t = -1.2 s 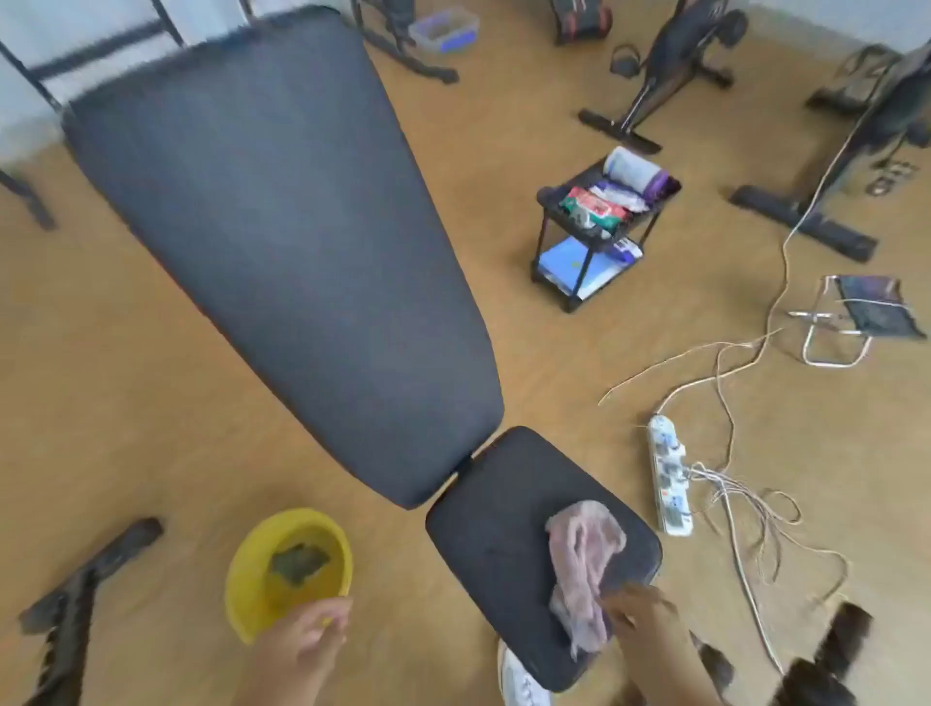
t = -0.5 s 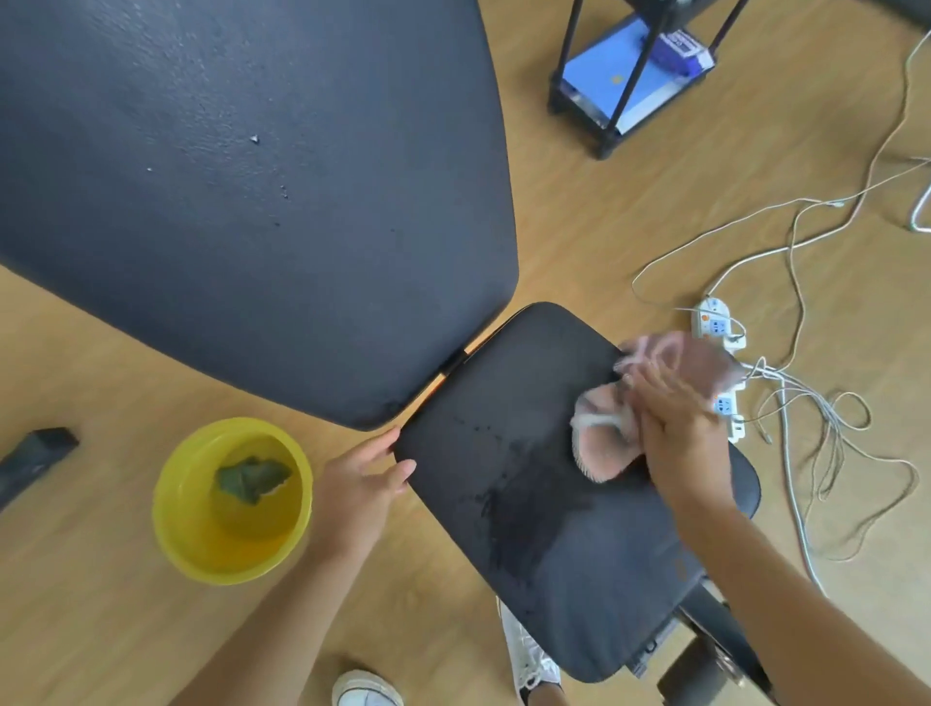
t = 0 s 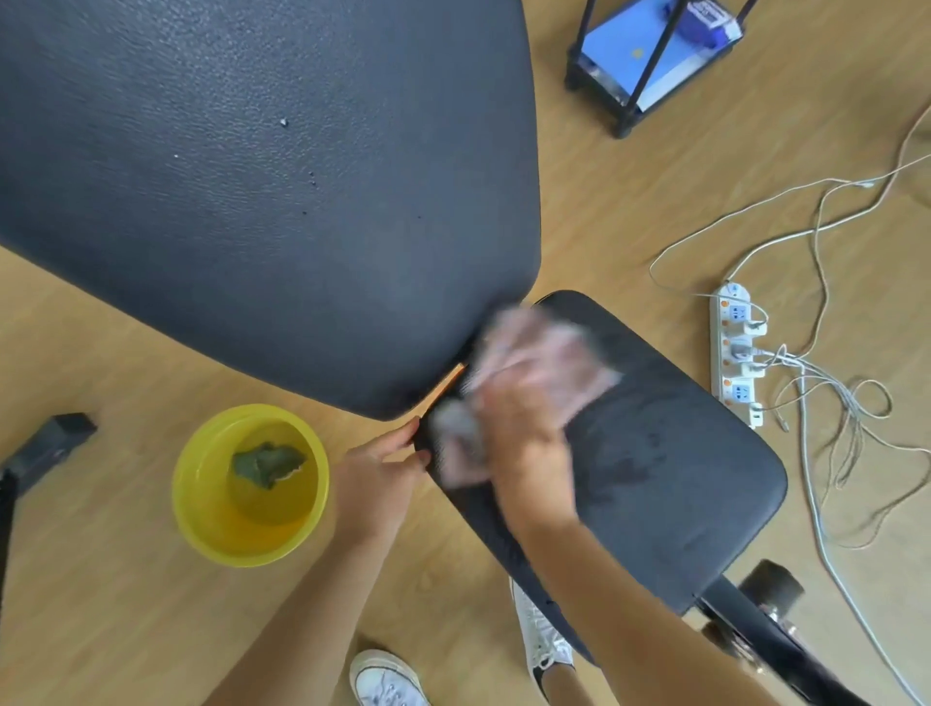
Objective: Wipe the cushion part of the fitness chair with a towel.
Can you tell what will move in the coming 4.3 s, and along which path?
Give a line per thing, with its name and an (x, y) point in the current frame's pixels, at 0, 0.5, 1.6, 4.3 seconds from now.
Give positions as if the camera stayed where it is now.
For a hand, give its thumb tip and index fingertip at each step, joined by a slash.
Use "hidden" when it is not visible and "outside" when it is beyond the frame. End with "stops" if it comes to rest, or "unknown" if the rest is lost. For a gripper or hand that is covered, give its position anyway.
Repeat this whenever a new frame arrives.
pink towel: (527, 381) (454, 406) (579, 323) (610, 674)
left hand: (424, 453)/(431, 426) (399, 443)/(429, 416) (455, 439)/(425, 413) (449, 423)/(437, 423)
right hand: (514, 422)/(497, 393) (480, 415)/(446, 403) (598, 343)/(649, 353) (600, 562)/(584, 552)

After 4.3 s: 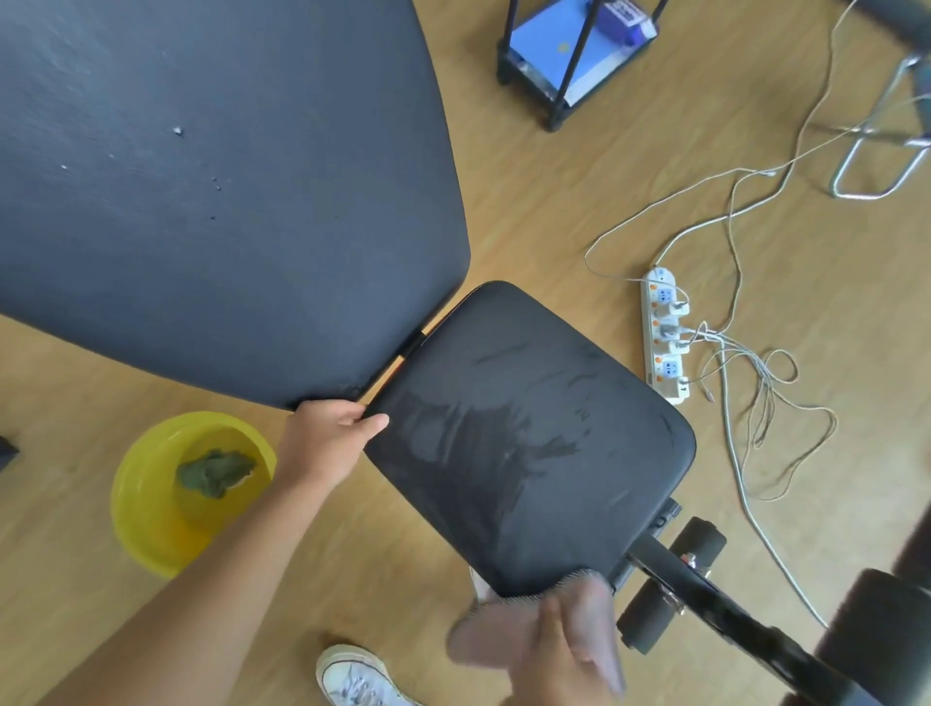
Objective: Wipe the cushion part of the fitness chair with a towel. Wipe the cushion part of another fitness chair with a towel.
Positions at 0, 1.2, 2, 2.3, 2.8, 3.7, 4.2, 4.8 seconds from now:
pink towel: (538, 626) outside outside outside outside outside outside outside
left hand: (389, 414)/(378, 415) outside outside outside outside outside outside outside
right hand: (533, 530)/(519, 523) outside outside outside outside outside outside outside

